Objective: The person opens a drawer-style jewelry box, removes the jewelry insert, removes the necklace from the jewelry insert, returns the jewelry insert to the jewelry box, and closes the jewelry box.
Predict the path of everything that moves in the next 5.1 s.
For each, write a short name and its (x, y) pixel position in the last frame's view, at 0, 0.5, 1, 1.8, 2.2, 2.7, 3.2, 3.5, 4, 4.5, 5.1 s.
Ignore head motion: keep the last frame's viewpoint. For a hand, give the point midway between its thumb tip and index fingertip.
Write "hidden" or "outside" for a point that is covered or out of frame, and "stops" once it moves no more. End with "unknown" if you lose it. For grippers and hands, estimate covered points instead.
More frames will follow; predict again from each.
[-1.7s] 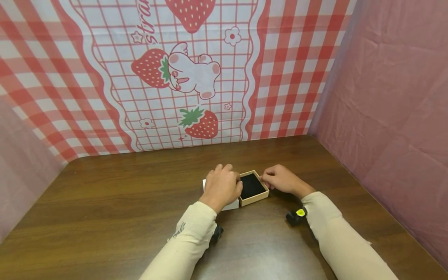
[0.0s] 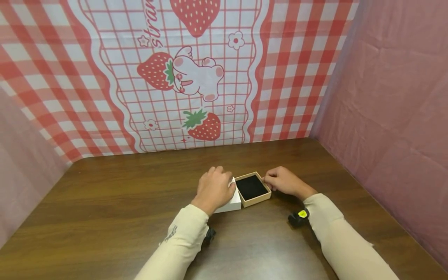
left hand: (236, 181) (230, 180) (226, 180) (221, 180) stops

